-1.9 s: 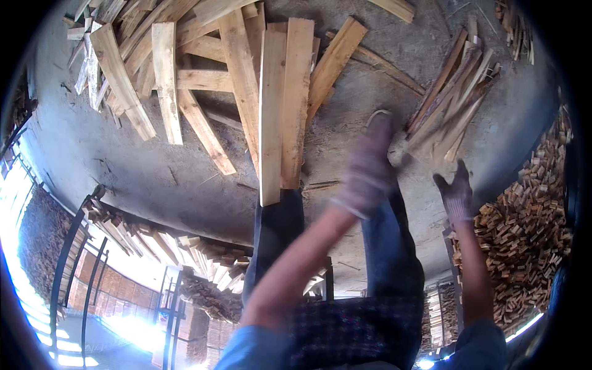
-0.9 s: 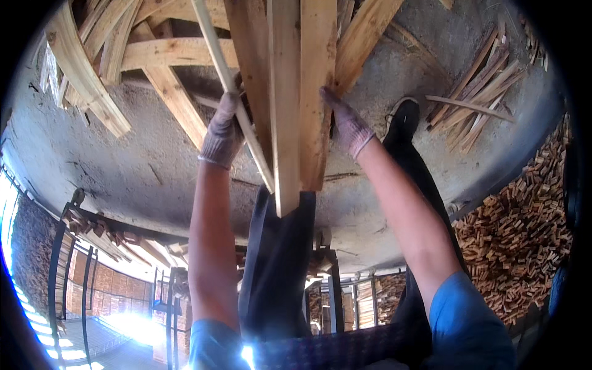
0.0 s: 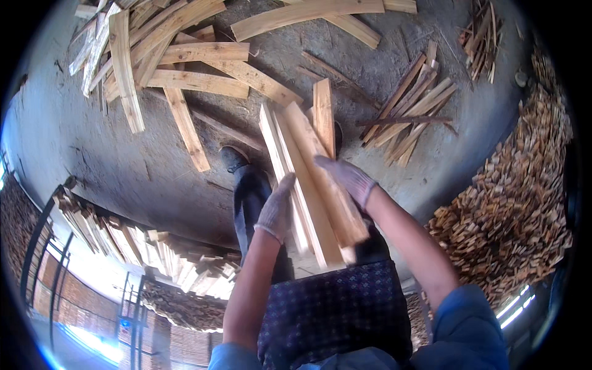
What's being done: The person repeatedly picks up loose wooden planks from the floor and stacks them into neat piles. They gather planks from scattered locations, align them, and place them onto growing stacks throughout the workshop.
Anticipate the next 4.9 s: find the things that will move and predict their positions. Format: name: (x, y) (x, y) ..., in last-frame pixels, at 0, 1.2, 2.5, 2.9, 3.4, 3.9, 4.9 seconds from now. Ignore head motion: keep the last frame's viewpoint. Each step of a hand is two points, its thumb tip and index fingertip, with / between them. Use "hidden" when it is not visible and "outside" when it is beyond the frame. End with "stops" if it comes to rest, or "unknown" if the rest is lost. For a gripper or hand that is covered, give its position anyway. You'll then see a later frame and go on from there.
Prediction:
bundle of pale wooden planks: (313, 180) (141, 349) hidden hidden hidden hidden hidden
long pale wooden plank: (123, 72) (123, 72) (123, 72) (123, 72) (123, 72) (109, 71) (80, 63)
left hand: (291, 179)/(301, 177) (193, 302)/(194, 282) (228, 267)/(217, 249) (171, 254)/(166, 232) (71, 241)/(69, 229) (41, 196)/(44, 182) (48, 130)/(55, 119)
right hand: (312, 165)/(313, 172) (174, 299)/(161, 286) (278, 195)/(287, 168) (271, 156)/(294, 135) (108, 194)/(123, 172) (74, 129)/(83, 112) (105, 68)/(125, 53)

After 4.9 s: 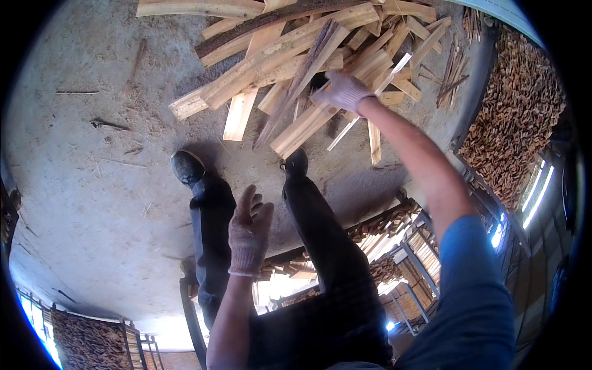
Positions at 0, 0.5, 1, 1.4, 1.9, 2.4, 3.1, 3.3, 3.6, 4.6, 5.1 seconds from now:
dark bark-edged wood strips: (301, 79) (302, 81) (267, 47) (237, 75) (101, 128) (107, 109) stops
bundle of wide wooden planks: (268, 63) (268, 63) (268, 63) (268, 63) (268, 63) (247, 61) (242, 68) (256, 75) (263, 75) (258, 106) (239, 239)
wide knotty wooden plank: (319, 113) (319, 113) (319, 113) (319, 113) (319, 113) (319, 113) (355, 123) (368, 128) (315, 90) (323, 127) (299, 269)
left hand: (270, 207)/(255, 189) (273, 200)/(260, 183) (275, 202)/(262, 180) (231, 194)/(201, 168) (121, 145)/(104, 140) (215, 47)/(207, 12) (242, 68)/(229, 57) (256, 88)/(245, 68) (258, 84)/(245, 72) (266, 160)/(257, 152) (256, 293)/(251, 279)
right hand: (324, 98)/(333, 79) (337, 32)/(343, 39) (302, 26)/(312, 20) (227, 131)/(234, 112) (335, 105)/(352, 94) (354, 116)/(379, 111) (335, 127)/(333, 126) (339, 136)/(334, 133) (293, 116)/(310, 118) (286, 159)/(279, 161) (296, 284)/(272, 290)

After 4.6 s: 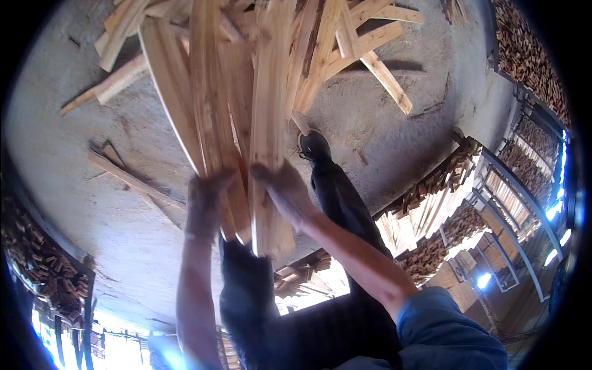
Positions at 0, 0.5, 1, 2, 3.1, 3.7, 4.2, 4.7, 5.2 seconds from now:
bundle of wide wooden planks: (231, 120) (255, 246) (261, 240) (338, 285) hidden hidden hidden hidden hidden
wide knotty wooden plank: (270, 120) (304, 272) (282, 247) hidden hidden hidden hidden hidden hidden
bunch of narrow wood strips: hidden (227, 56) (227, 56) (227, 56) (216, 53) (182, 138) (195, 153) (159, 147) (85, 199)
broad tan wooden plank: hidden hidden hidden hidden (333, 55) (333, 55) (333, 55) (288, 56) (247, 51)
left hand: (233, 178)/(231, 170) (264, 299)/(264, 285) (272, 259)/(269, 252) (334, 303)/(342, 291) (252, 224)/(238, 198) (217, 190)/(209, 172) (219, 179)/(215, 165) (194, 172)/(179, 157) (88, 191)/(95, 186)
right hand: (252, 169)/(260, 167) (297, 288)/(289, 292) (288, 247)/(274, 250) (316, 299)/(314, 288) (251, 70)/(257, 50) (258, 99)/(284, 96) (225, 234)/(222, 225) (308, 79)/(328, 79) (235, 110)/(265, 103)

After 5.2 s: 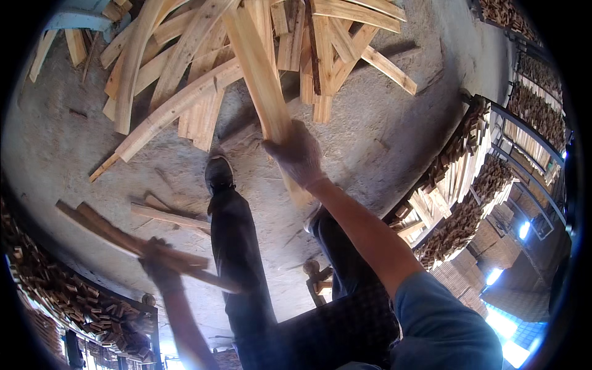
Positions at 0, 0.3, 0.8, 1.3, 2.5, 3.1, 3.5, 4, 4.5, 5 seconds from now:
broad tan wooden plank: (264, 92) (253, 68) (253, 68) (253, 68) (253, 68) (253, 68) (253, 68) (259, 67) (282, 75) (369, 164)
narrow tan wooden plank: (321, 60) (306, 53) (256, 117) (151, 239) hidden hidden hidden hidden hidden hidden
bundle of tan wooden planks: hidden hidden hidden hidden hidden (319, 61) (319, 61) (316, 80) (317, 88) (353, 167)
left hand: (146, 243)/(151, 236) (142, 254)/(134, 258) (277, 191)/(275, 181) (166, 239)/(173, 228) (238, 304)/(221, 296) (240, 273)/(214, 257) (264, 135)/(239, 122) (271, 98)/(263, 97) (283, 84)/(273, 81) (339, 220)/(325, 212)
right hand: (266, 142)/(289, 128) (297, 78)/(328, 62) (283, 236)/(304, 205) (316, 214)/(325, 188) unknown

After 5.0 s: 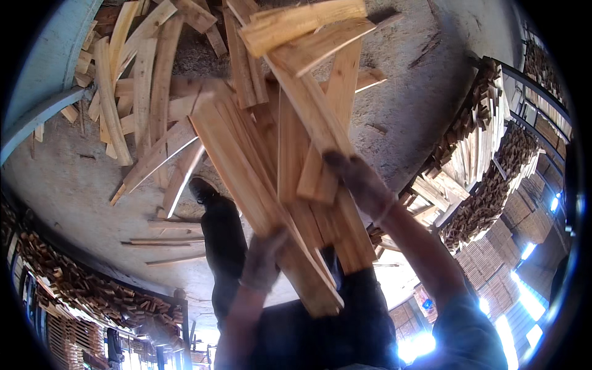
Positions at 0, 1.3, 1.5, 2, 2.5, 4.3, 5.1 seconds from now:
broad tan wooden plank: (254, 199) (305, 272) (307, 295) (322, 251) hidden hidden hidden
bundle of tan wooden planks: (305, 176) (323, 244) (319, 264) (324, 239) (346, 273) (371, 285) (377, 273)
left hand: (280, 234)/(278, 223) (293, 287)/(295, 276) (292, 303)/(293, 294) (308, 241)/(313, 239) (323, 299)/(317, 290) (381, 273)/(390, 270) (371, 276)/(380, 267)
right hand: (325, 157)/(323, 164) (348, 287)/(342, 274) (332, 321)/(336, 300) (346, 255)/(334, 248) (354, 319)/(352, 298) (347, 292)/(348, 298) (360, 271)/(360, 275)

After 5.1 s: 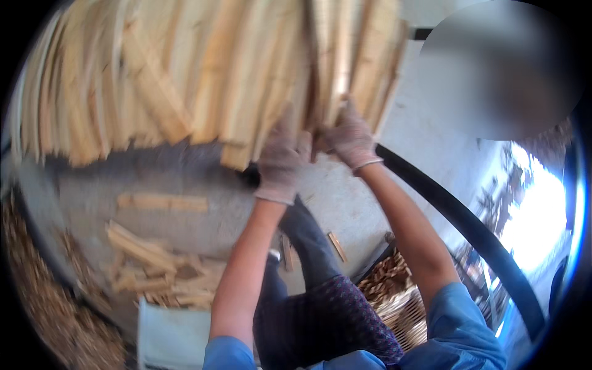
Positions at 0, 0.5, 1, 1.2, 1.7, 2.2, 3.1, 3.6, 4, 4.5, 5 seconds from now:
bundle of tan wooden planks: (338, 60) (325, 89) hidden hidden hidden hidden hidden hidden hidden hidden hidden
bundle of knotty pale planks: (208, 279) (208, 279) (208, 279) (208, 279) (220, 281) (218, 278) (209, 274) (191, 292) stops
small stack of yellowish planks: (139, 248) (139, 248) (139, 248) (139, 248) (139, 248) (139, 248) (139, 248) (151, 246) (155, 255) (167, 269) (203, 271)
left hand: (308, 133)/(287, 103) (253, 259)/(247, 253) (264, 284)/(260, 281) (267, 281)/(265, 279) (253, 267)/(242, 275) (224, 274)/(224, 280) (217, 261)/(226, 258) (189, 275)/(189, 279) (166, 267)/(162, 274) (184, 270)/(183, 263) (209, 263)/(218, 257)
right hand: (319, 126)/(347, 100) (319, 122)/(336, 89) (237, 270)/(219, 261) (230, 280)/(218, 277) (208, 260)/(207, 261) (203, 261)/(192, 257) (183, 257)/(181, 247) (156, 255)/(154, 246) (150, 253)/(153, 248) (177, 267)/(173, 266) (187, 260)/(171, 252)

